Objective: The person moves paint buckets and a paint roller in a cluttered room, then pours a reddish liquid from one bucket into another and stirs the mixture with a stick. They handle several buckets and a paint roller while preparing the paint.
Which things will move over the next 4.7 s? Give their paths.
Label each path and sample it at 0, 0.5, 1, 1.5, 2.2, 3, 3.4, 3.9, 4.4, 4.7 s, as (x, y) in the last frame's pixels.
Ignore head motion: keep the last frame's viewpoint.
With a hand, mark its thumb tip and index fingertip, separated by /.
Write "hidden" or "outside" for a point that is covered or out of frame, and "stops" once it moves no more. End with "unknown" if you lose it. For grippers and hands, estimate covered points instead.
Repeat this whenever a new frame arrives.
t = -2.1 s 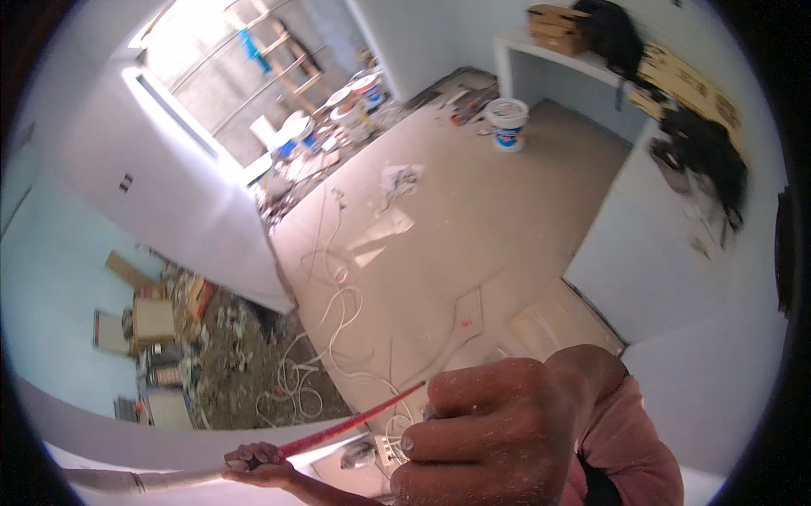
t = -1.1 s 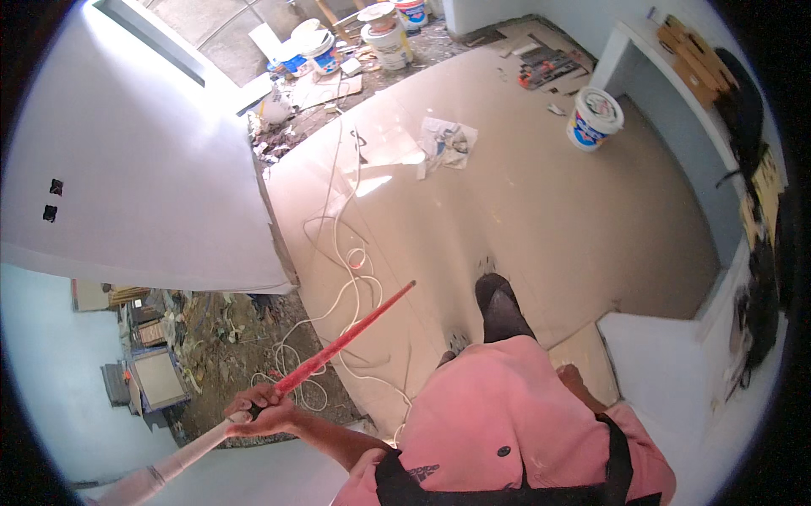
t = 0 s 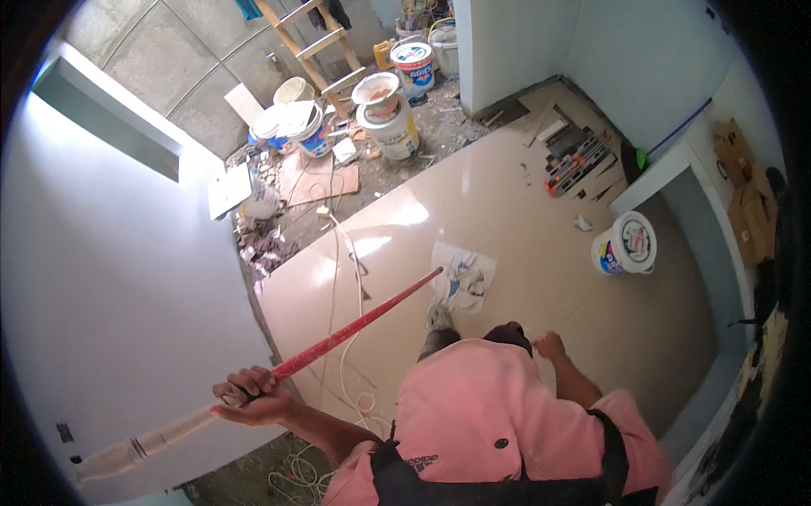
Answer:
paint roller with long red pole: (285, 369) (359, 160) (431, 82) (440, 55) (436, 77) (429, 94) (435, 99) (430, 95) (440, 70) (459, 77)
small white pail with orange residue: (378, 95) (378, 95) (378, 95) (378, 95) (378, 95) (378, 95) (378, 95) (380, 93) (401, 70) (425, 82)
left hand: (211, 409)/(236, 394) (287, 156)/(313, 161) (391, 86)/(404, 97) (437, 68)/(444, 72) (429, 88)/(432, 93) (415, 97)/(413, 108) (393, 108)/(397, 118) (389, 111)/(389, 121) (409, 90)/(405, 96) (433, 100)/(428, 106)
right hand: (533, 342)/(537, 342) (546, 273)/(552, 277) (502, 106)/(506, 106) (462, 89)/(463, 85) (464, 109)/(467, 110) (445, 114)/(448, 113) (451, 119)/(452, 117) (445, 116)/(444, 114) (458, 92)/(458, 93) (475, 99)/(475, 99)

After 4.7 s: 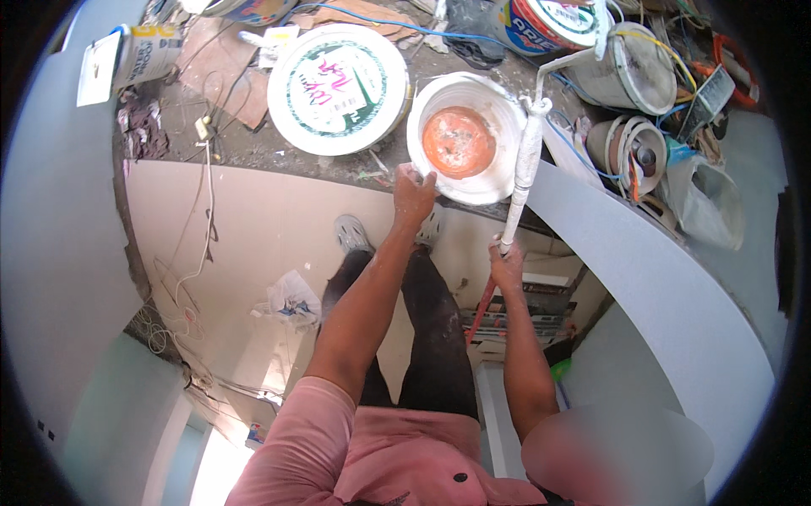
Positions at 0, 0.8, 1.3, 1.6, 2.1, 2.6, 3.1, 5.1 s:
paint roller with long red pole: (507, 240) (484, 205) (483, 206) (482, 203) (475, 226) (475, 226) hidden hidden
left hand: (435, 174)/(419, 166) (446, 161)/(435, 157) (438, 159)/(425, 156) (417, 182)/(404, 179) (392, 319)/(389, 305) (380, 348)/(373, 335) (357, 380)/(360, 374) unknown
right hand: (492, 246)/(495, 240) (477, 223)/(481, 221) (474, 222)/(484, 218) (476, 219)/(498, 209) (429, 318)/(437, 299) (449, 322)/(452, 314) (381, 318)/(388, 304) outside

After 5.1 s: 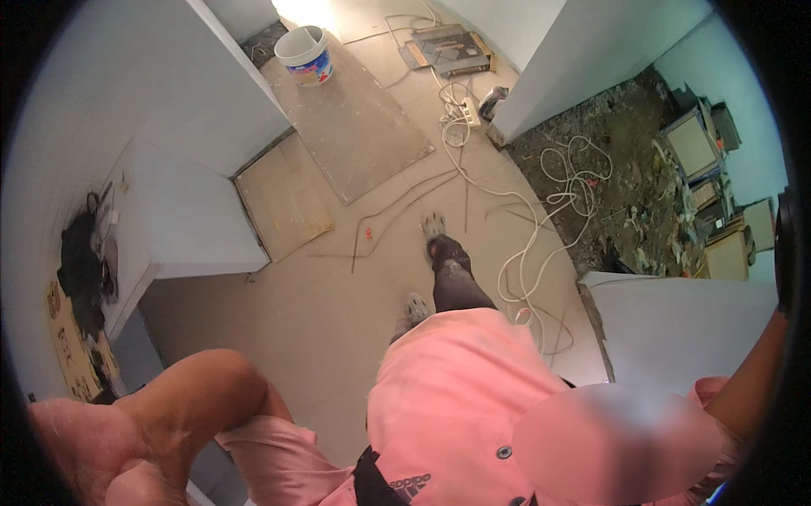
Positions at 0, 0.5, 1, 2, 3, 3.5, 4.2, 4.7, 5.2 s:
white bucket with inner divider plate: (304, 57) (304, 57) (304, 57) (304, 57) (307, 54) (301, 46) (309, 94) (306, 231) (330, 366)
right hand: (687, 291)/(657, 224) outside outside (336, 48)/(345, 61) (320, 30)/(330, 37) (305, 45)/(309, 47) (286, 79)/(292, 78) (280, 211)/(284, 208) (283, 376)/(288, 370)

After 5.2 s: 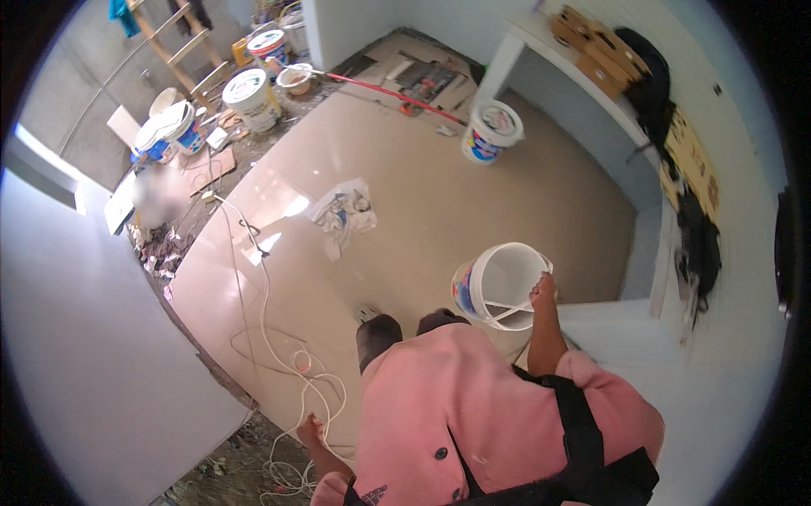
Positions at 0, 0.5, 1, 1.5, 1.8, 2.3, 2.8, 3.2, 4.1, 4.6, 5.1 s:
white bucket with inner divider plate: (503, 287) (424, 193) (339, 143) (292, 147) (284, 147) (278, 150) stops
round white lid with green label: (498, 123) (498, 123) (498, 123) (498, 123) (498, 123) (498, 123) (498, 123) (498, 123) (507, 145) (507, 140) (509, 132)
left hand: (311, 411)/(315, 414) (250, 332)/(250, 345) (234, 292)/(240, 298) (200, 246)/(201, 253) (195, 223)/(197, 230) (222, 200)/(223, 208) (272, 178)/(277, 187) (299, 184)/(302, 196) (427, 161)/(429, 167) (424, 151)/(427, 157) (429, 149)/(430, 157)
right hand: (547, 270)/(546, 280) (451, 152)/(452, 164) (344, 119)/(348, 126) (299, 128)/(304, 132) (282, 134)/(286, 139) (354, 120)/(363, 116) (393, 112)/(396, 117) (462, 150)/(464, 156) (509, 168)/(507, 174) (510, 163)/(507, 168) (520, 151)/(518, 158)

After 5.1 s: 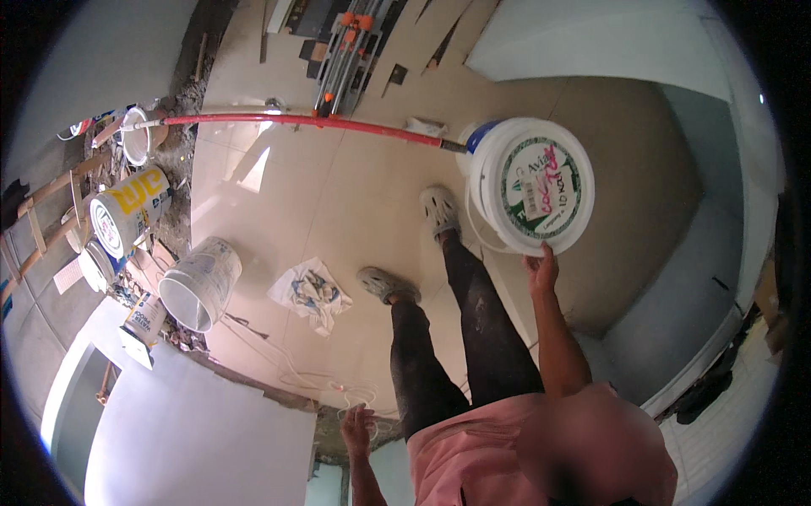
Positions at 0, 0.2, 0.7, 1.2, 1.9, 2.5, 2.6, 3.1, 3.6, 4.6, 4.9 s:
white Aries paint bucket with blue label: (520, 180) (520, 180) (520, 180) (520, 180) (520, 180) (520, 180) (520, 180) (529, 182) (537, 183) (549, 213) (548, 221)
round white lid with green label: (539, 186) (547, 188) (563, 181) (462, 208) (328, 185) (313, 165) stops
left hand: (360, 409)/(366, 406) (369, 400)/(374, 397) (373, 401)/(379, 398) (386, 396)/(393, 394) (399, 424)/(406, 421) (374, 417)/(379, 414) (368, 416)/(372, 416) (367, 412)/(372, 409) (341, 426)/(344, 421) (340, 421)/(343, 418) (357, 412)/(360, 409)
right hand: (548, 242)/(543, 242) (562, 245)/(557, 248) (602, 224)/(595, 230) (475, 264)/(499, 258) (339, 222)/(335, 216) (476, 237)/(478, 236) (514, 242)/(514, 243) (560, 238)/(549, 244) (580, 216)/(573, 230) (593, 245)/(590, 261) (586, 250)/(584, 258)

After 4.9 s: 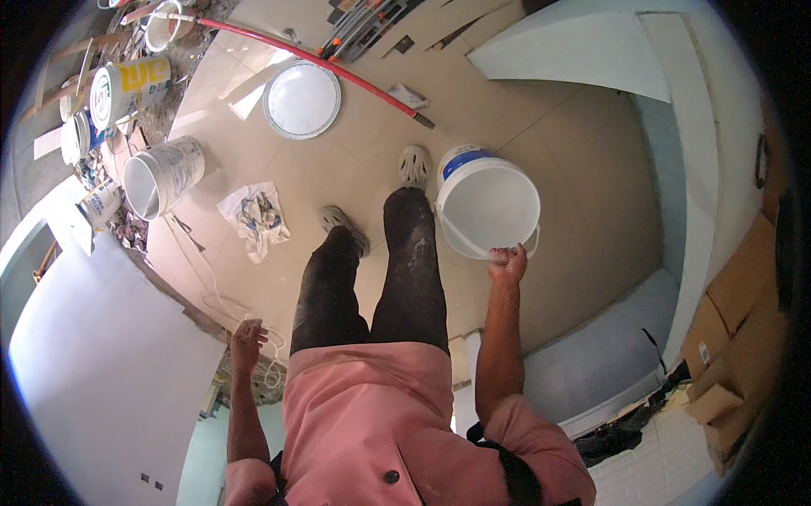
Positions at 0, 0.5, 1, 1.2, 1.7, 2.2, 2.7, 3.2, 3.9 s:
white Aries paint bucket with blue label: (487, 204) (483, 200) (487, 196) (490, 195) (408, 212) (247, 244) (191, 250) (174, 222) (160, 227)
left hand: (256, 324)/(261, 324) (267, 346)/(273, 345) (314, 371)/(320, 372) (328, 377)/(334, 379) (316, 391)/(317, 393) (244, 287)/(257, 281) (229, 282)/(237, 267) (226, 274)/(241, 264) (201, 285)/(219, 278)
right hand: (518, 245)/(514, 253) (499, 267)/(515, 253) (514, 240)/(524, 240) (518, 238)/(528, 237) (410, 266)/(435, 271) (238, 333)/(243, 338) (123, 341)/(120, 332) (111, 295)/(114, 282) (101, 272)/(107, 261)

